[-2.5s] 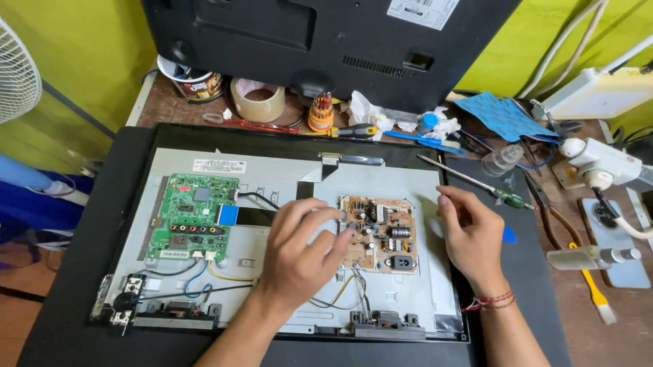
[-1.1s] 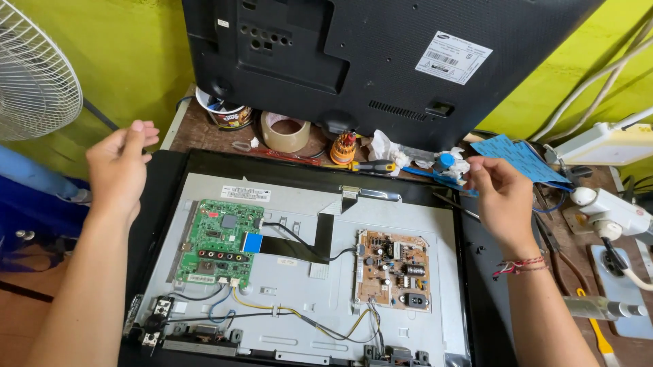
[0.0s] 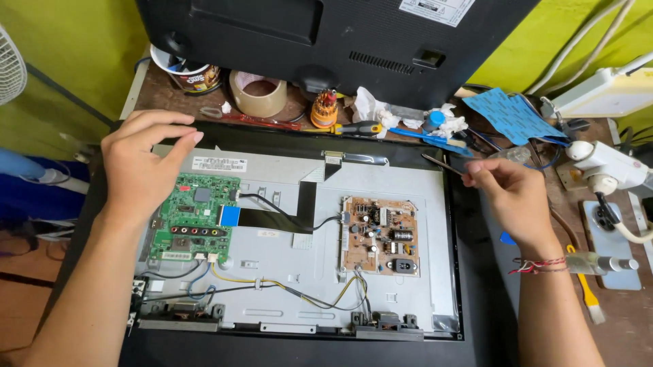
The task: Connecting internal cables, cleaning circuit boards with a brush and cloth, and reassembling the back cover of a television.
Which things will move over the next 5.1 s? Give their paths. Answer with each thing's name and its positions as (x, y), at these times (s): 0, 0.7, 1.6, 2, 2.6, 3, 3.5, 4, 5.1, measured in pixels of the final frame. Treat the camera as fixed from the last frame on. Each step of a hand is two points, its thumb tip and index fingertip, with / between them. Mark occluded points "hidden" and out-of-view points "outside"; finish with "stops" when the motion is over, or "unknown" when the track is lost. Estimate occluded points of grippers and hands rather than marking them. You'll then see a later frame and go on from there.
large white wiping tissue: (369, 106) (369, 106) (369, 106) (369, 106) (369, 106) (369, 106) (370, 106) (375, 96) (522, 158)
small crumpled tissue wad: (387, 120) (387, 120) (387, 120) (387, 120) (387, 120) (387, 120) (387, 120) (387, 120) (397, 145)
long green-handled screwdriver: (443, 165) (470, 162) (494, 186) (495, 180) (524, 215) stops
blue plastic pry tool: (426, 140) (426, 140) (426, 140) (426, 140) (408, 132) (411, 133) (473, 141) stops
left hand: (197, 131)/(194, 133) (105, 175)/(114, 181) (285, 166)/(288, 169) (281, 167)/(282, 169) (257, 166)/(258, 167) (253, 165)/(255, 165) (261, 165)/(263, 166) (264, 166)/(265, 167) (392, 147)/(401, 140)
right hand: (474, 166)/(467, 174) (485, 178)/(483, 169) (499, 199)/(496, 195) (506, 197)/(503, 193) (427, 140)/(417, 134) (423, 137)/(414, 128) (388, 114)/(391, 107) (404, 80)/(404, 80) (533, 154)/(559, 149)

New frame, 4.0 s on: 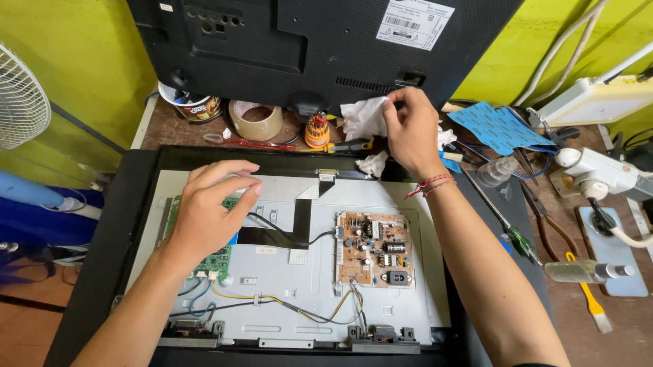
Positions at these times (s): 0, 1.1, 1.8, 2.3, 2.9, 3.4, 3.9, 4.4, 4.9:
large white wiping tissue: (364, 117) (506, 169) (404, 155) (459, 176) (434, 177) (446, 265) (439, 240) (449, 311) (486, 332)
small crumpled tissue wad: (372, 163) (384, 162) (371, 129) (366, 132) stops
left hand: (258, 186)/(260, 187) (382, 164)/(390, 157) (371, 148)/(372, 144) (367, 162)/(369, 157) (346, 170)/(346, 162) (357, 175)/(356, 168) (359, 178)/(360, 170) (366, 187)/(367, 177) (367, 193)/(368, 183)
right hand: (388, 102)/(389, 102) (515, 164)/(537, 159) (401, 178)/(390, 180) (450, 205)/(439, 202) (429, 199)/(414, 177) (461, 285)/(441, 280) (450, 263)/(429, 246) (464, 339)/(435, 312) (508, 331)/(486, 327)

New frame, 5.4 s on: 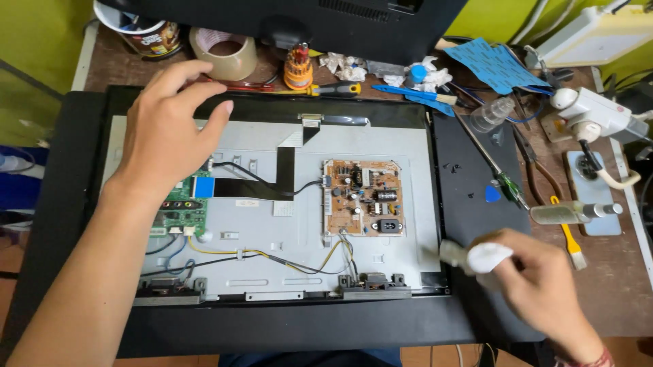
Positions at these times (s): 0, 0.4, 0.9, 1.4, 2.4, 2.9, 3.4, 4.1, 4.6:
large white wiping tissue: (477, 258) (348, 109) (281, 104) (163, 86) (257, 93) (208, 95) (65, 97) (52, 160) (22, 208)
left hand: (226, 104)/(223, 87) (115, 132)/(108, 113) (96, 141)/(84, 126) (70, 135)/(59, 121) (36, 133)/(36, 109) (25, 127)/(31, 109) outside/(17, 110) outside/(1, 111) outside/(3, 110)
right hand: (483, 249)/(472, 266) (366, 107)/(348, 97) (270, 132)/(265, 112) (157, 123)/(149, 97) (263, 105)/(237, 97) (201, 133)/(195, 125) (69, 94)/(41, 96) (48, 194)/(44, 193) (20, 178)/outside

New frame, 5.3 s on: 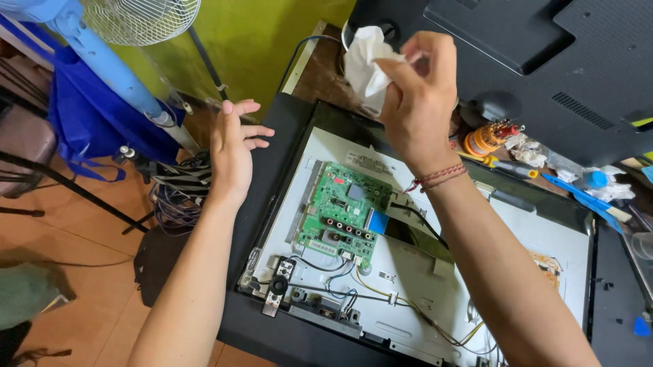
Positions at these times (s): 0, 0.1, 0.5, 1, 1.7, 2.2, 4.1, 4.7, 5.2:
black TV back cover: (525, 71) (525, 71) (525, 71) (525, 71) (525, 71) (519, 54) (546, 46) (442, 177) (416, 211)
large white wiping tissue: (369, 63) (362, 75) (351, 83) (359, 82) (386, 98) stops
left hand: (227, 108)/(254, 105) (227, 107)/(258, 105) (228, 105)/(258, 106) (231, 107)/(258, 106) (293, 113)/(298, 128) outside outside (325, 231)/(286, 227) (306, 245)/(246, 305)
right hand: (405, 72)/(380, 61) (393, 78)/(386, 90) (369, 98)/(368, 84) (365, 106)/(369, 107) outside outside outside outside outside

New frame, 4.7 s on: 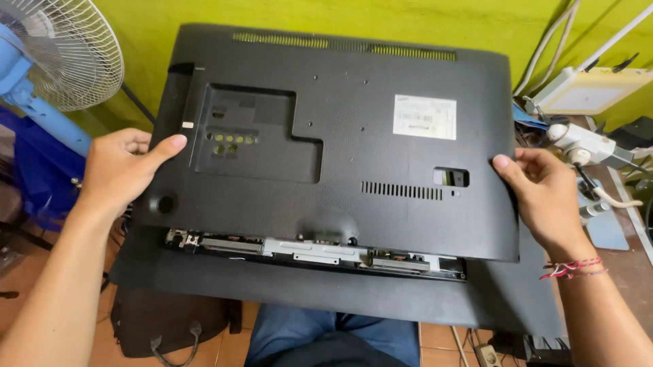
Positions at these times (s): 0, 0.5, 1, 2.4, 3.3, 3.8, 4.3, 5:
black TV back cover: (337, 145) (325, 179) stops
left hand: (181, 142)/(163, 153) (172, 155)/(131, 192) (171, 162)/(145, 202) (179, 170)/(157, 201) (199, 183)/(184, 184) (187, 187)/(181, 194) (189, 187)/(180, 185) (193, 182)/(183, 182)
right hand: (499, 161)/(506, 160) (474, 192)/(484, 198) (462, 199)/(472, 201) (448, 202)/(457, 205) (441, 196)/(468, 219) (440, 197)/(453, 201) (443, 197)/(457, 195) (439, 200)/(454, 195)

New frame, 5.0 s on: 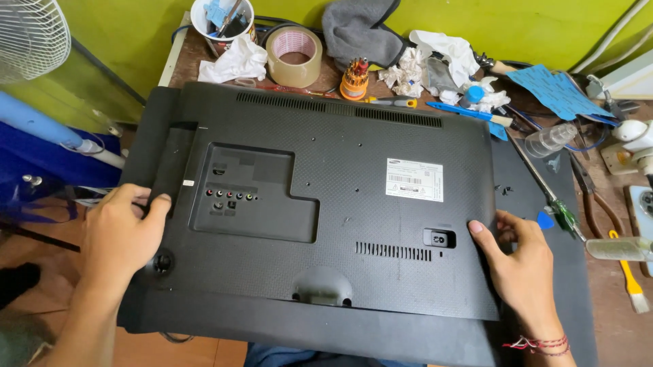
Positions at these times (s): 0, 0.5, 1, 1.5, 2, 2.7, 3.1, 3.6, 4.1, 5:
blue plastic pry tool: (460, 111) (460, 111) (460, 111) (460, 111) (460, 111) (460, 111) (460, 111) (463, 99) (454, 97) (446, 96)
left hand: (162, 200)/(151, 196) (164, 198)/(158, 187) (165, 187)/(151, 167) (223, 106)/(215, 76) (252, 121)/(236, 84) (221, 95)/(217, 79) stops
right hand: (476, 228)/(493, 217) (469, 227)/(495, 200) (461, 224)/(491, 184) (524, 102)/(516, 131) (471, 95)/(471, 108) (480, 105)/(494, 132) (491, 111)/(482, 107) (504, 139)/(489, 113) (506, 111)/(503, 110) (470, 114)/(473, 121)

